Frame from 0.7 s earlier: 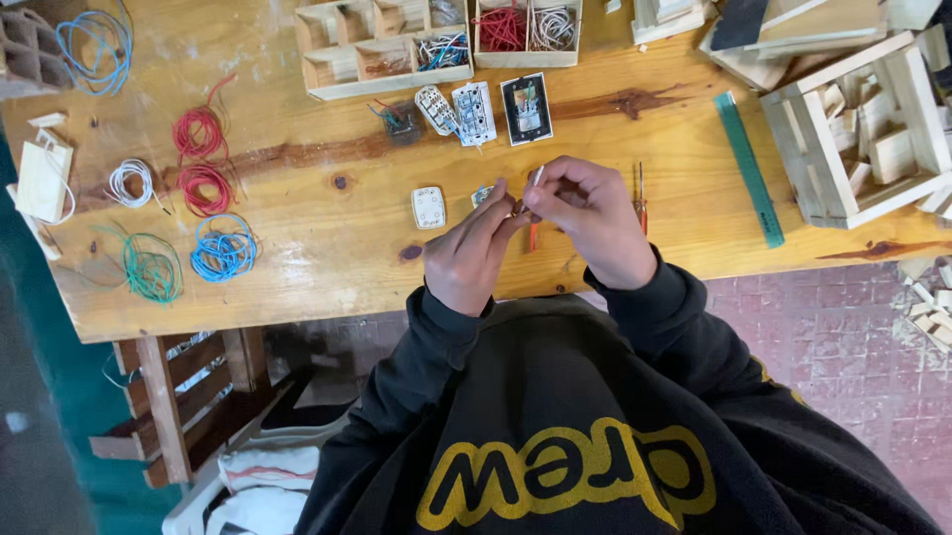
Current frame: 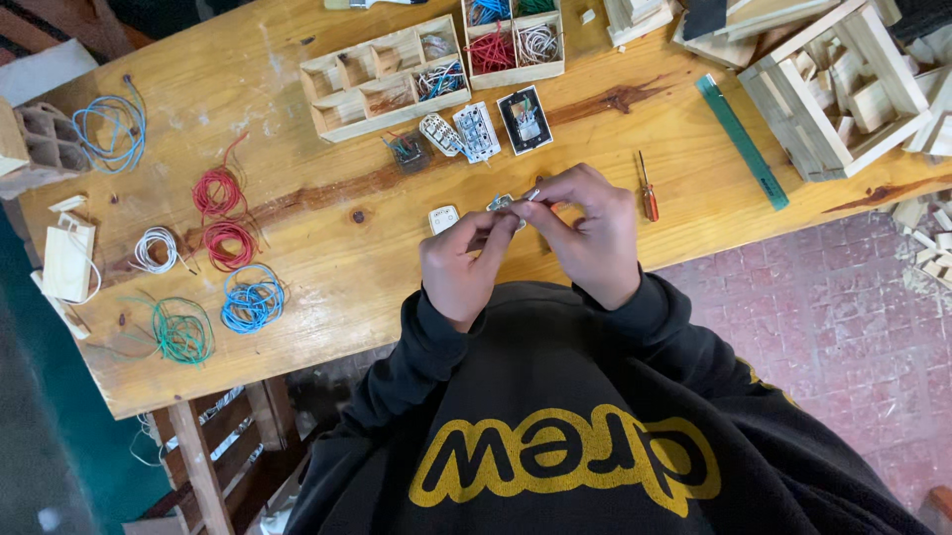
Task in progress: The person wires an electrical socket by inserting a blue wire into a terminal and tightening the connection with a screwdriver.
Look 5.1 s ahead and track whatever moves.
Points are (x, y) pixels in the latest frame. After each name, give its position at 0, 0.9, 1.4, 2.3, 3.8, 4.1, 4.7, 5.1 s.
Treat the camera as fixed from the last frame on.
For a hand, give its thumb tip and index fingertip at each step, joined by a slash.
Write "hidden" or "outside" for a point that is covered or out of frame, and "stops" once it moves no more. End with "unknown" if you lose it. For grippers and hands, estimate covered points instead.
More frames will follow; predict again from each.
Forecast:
socket base with blue wire attached: (501, 208) (501, 208) (501, 208) (509, 217) (494, 275) (492, 273) (486, 266) (485, 264)
short white wire: (530, 195) (549, 206) (555, 218) (534, 189) (508, 248) (507, 246) (500, 239) (501, 231)
left hand: (515, 221)/(513, 222) (528, 234)/(535, 240) (528, 249)/(533, 249) (532, 238)/(485, 194) (508, 309)/(473, 235) (506, 308)/(471, 233) (506, 300)/(464, 225) (509, 296)/(463, 224)
right hand: (521, 204)/(530, 200) (538, 211)/(548, 217) (546, 223)/(558, 227) (530, 192)/(532, 192) (502, 245)/(508, 245) (501, 242)/(507, 241) (495, 232)/(502, 234) (494, 230)/(496, 229)

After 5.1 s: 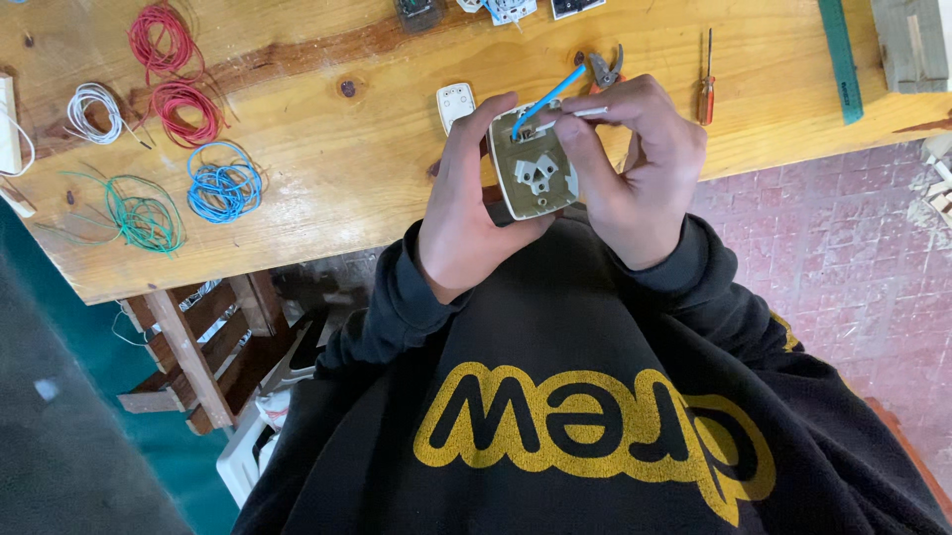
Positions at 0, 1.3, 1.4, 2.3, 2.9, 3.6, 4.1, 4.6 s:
socket base with blue wire attached: (534, 162) (544, 174) (546, 175) (550, 172) (554, 177) (543, 150) (520, 99) (532, 99)
short white wire: (574, 117) hidden hidden hidden (565, 101) (526, 82) (505, 55) (526, 63)
left hand: (557, 207)/(511, 103) (564, 219)/(523, 120) (566, 220)/(525, 122) (575, 215)/(529, 122) (575, 217)/(537, 127) (570, 197)/(520, 108) (539, 128)/(506, 69) (545, 129)/(520, 72)
right hand: (565, 115)/(569, 114) (550, 125)/(555, 119) (552, 123)/(558, 122) (556, 124)/(565, 127) (565, 126)/(580, 142) (572, 117)/(581, 114) (562, 119)/(564, 126) (578, 171)/(580, 181)

